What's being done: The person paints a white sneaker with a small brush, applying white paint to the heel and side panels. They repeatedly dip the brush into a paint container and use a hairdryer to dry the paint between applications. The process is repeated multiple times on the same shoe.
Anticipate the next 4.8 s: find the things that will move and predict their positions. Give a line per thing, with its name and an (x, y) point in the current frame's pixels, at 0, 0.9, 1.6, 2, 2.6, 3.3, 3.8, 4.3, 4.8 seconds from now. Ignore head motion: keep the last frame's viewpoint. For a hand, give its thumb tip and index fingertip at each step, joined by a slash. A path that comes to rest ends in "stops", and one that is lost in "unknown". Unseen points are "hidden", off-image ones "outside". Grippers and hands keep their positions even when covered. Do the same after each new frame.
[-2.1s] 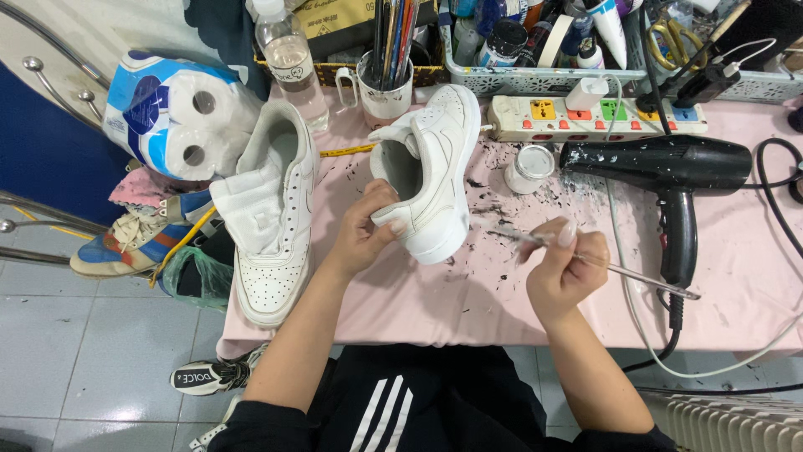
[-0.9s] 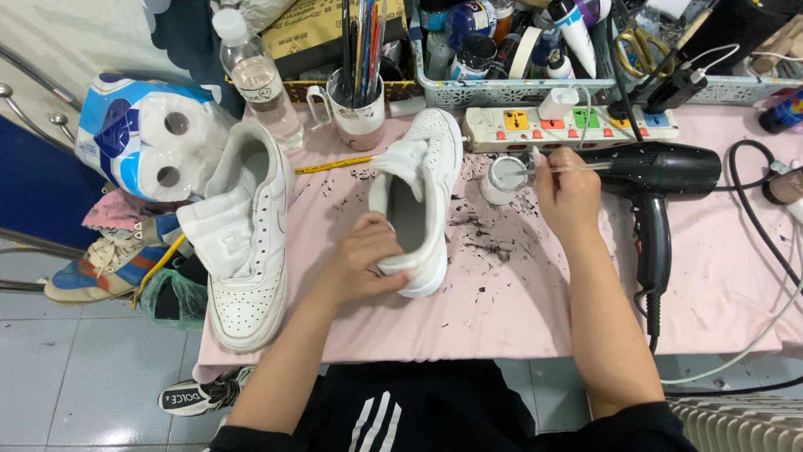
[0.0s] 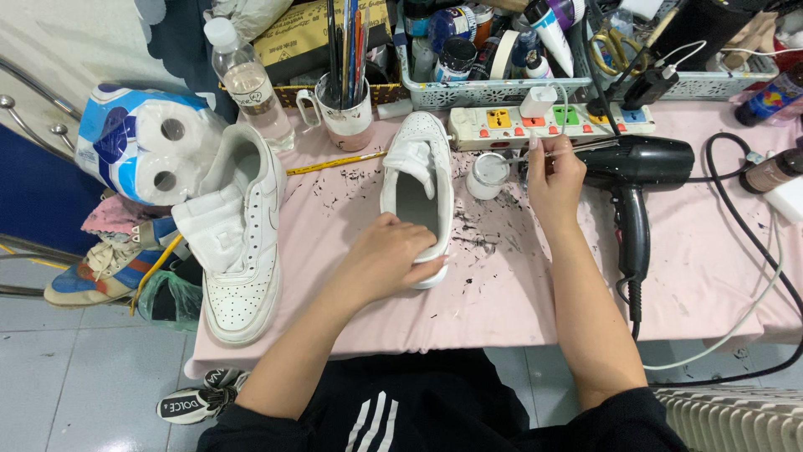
white sneaker: (418, 192) (384, 195) stops
thin clear-handled paintbrush: (558, 151) (522, 180) (473, 261) (464, 244) (465, 259) (453, 221) (470, 222) (470, 195) (455, 227)
left hand: (444, 264)/(425, 256) (368, 262)/(368, 252) (364, 261)/(364, 254) (363, 260)/(363, 253) (362, 259)/(362, 255) (358, 261)/(360, 255) stops
right hand: (533, 140)/(538, 155) (528, 166)/(529, 182) (472, 250)/(478, 260) (474, 231)/(474, 239) (474, 245)/(474, 255) (464, 221)/(462, 219) (475, 209)/(476, 217) (475, 188)/(475, 200) (470, 213)/(475, 228)

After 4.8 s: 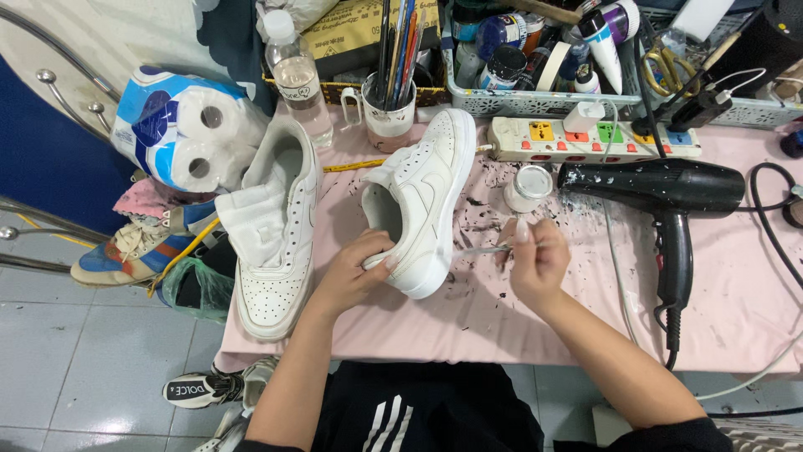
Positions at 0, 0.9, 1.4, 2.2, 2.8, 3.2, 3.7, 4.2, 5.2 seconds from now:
thin clear-handled paintbrush: (527, 246) (520, 234) (535, 233) (545, 283) (552, 299) stops
black hairdryer: (668, 188) (668, 188) (668, 188) (668, 188) (674, 184) (654, 197) (635, 225) (615, 249) (614, 254)
left hand: (397, 261)/(397, 256) (393, 258)/(394, 251) (390, 256)/(390, 251) (417, 237)/(419, 222) (421, 245)/(422, 234) (401, 269)/(399, 255) (404, 272)/(402, 256) (404, 279)/(402, 263) (404, 277)/(400, 265)
right hand: (519, 226)/(522, 242) (522, 212)/(517, 221) (508, 203)/(508, 214) (549, 263)/(543, 249) (656, 243)/(665, 246) (647, 278)/(669, 247) (632, 285)/(651, 273) (618, 286)/(639, 276) (617, 287)/(645, 264)

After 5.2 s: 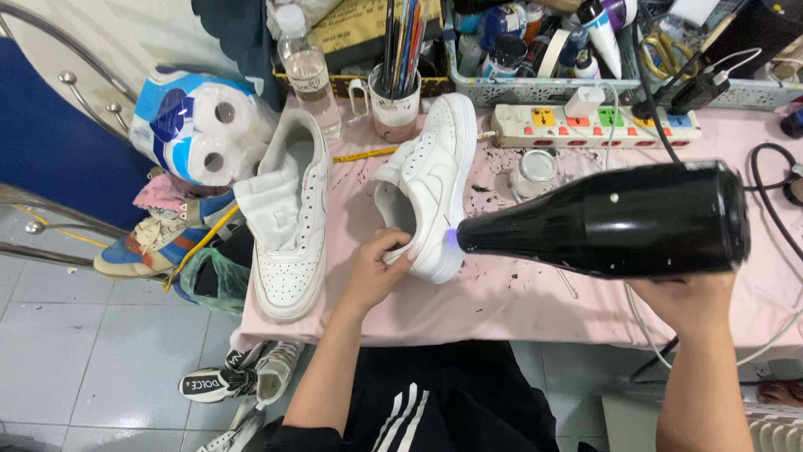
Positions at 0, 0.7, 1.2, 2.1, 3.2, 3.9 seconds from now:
black hairdryer: (621, 223) (625, 204) (645, 195) (628, 174) (645, 185) (637, 214)
right hand: (625, 256)/(651, 232) (619, 244)/(642, 226) (629, 228)/(660, 215) (608, 210)/(638, 196) (626, 223)/(651, 219) (620, 250)/(645, 236)

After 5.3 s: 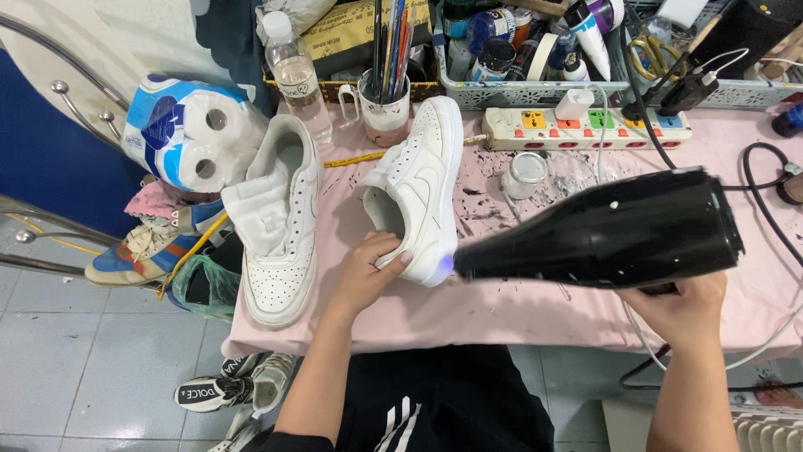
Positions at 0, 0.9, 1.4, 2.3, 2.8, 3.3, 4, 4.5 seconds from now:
white sneaker: (417, 190) (425, 192) (438, 183) (464, 188) (444, 179) (428, 190) (450, 172) (460, 185)
black hairdryer: (621, 232) (648, 197) (773, 248) (781, 326) (774, 292) (760, 264) (742, 167) (700, 182)
left hand: (412, 256)/(408, 253) (418, 260)/(420, 243) (420, 211)/(433, 202) (423, 213)/(441, 184) (387, 214)/(408, 175) (350, 214)/(368, 192) (428, 208)/(434, 180) (441, 198)/(454, 178)
right hand: (610, 269)/(634, 257) (633, 254)/(656, 234) (713, 289)/(752, 285) (783, 361)/outside (749, 309)/outside (672, 270)/(741, 264) (697, 220)/(713, 226) (609, 220)/(634, 202)

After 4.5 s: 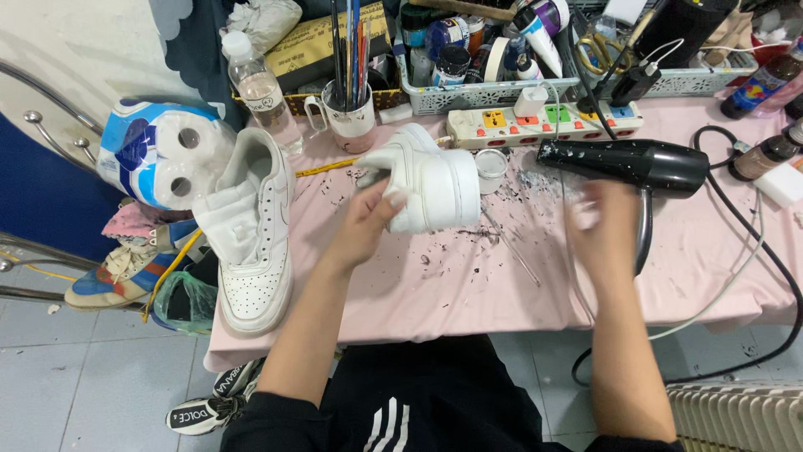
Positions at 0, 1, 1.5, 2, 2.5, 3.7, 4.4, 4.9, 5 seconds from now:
white sneaker: (420, 182) (437, 150) (435, 154) (434, 158) (454, 170) (447, 182) (432, 189) (443, 186) (445, 186)
thin clear-handled paintbrush: (509, 241) (555, 170) (546, 139) (595, 130) (621, 201) (636, 254) (563, 144) (620, 249) (603, 271)
left hand: (402, 195)/(416, 176) (405, 140)/(431, 137) (437, 153)/(448, 137) (439, 160)/(448, 145) (470, 175)/(479, 165) (465, 193)/(472, 179) (450, 201)/(458, 193) (468, 200)/(468, 195) (469, 199)/(471, 193)
right hand: (567, 207)/(587, 188) (551, 194)/(543, 181) (524, 139)/(522, 138) (587, 124)/(589, 131) (579, 194)/(586, 196) (596, 229)/(593, 223) (553, 120)/(555, 137) (596, 233)/(599, 232) (583, 252)/(607, 236)

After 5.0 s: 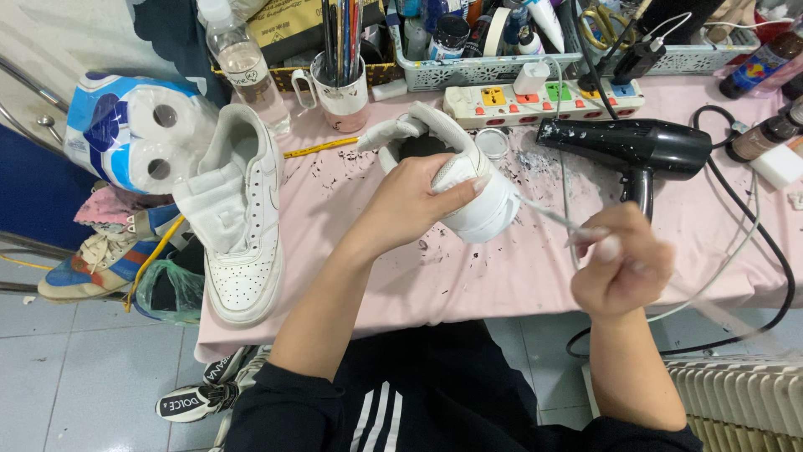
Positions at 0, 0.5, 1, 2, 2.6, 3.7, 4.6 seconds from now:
white sneaker: (452, 172) (461, 176) (460, 181) (445, 198) (423, 203) (414, 171) (408, 155)
thin clear-handled paintbrush: (634, 264) (627, 280) (623, 300) (590, 316) (552, 331) (544, 298) (581, 149)
left hand: (479, 186)/(478, 180) (493, 190)/(486, 184) (493, 193)/(488, 186) (471, 220)/(468, 209) (431, 243)/(429, 233) (416, 270)/(414, 254) (420, 249)/(416, 233)
right hand: (601, 241)/(628, 225) (593, 247)/(595, 242) (589, 263)/(578, 261) (555, 289)/(553, 285) (521, 317)/(529, 320) (532, 285)/(528, 286) (572, 139)/(571, 147)

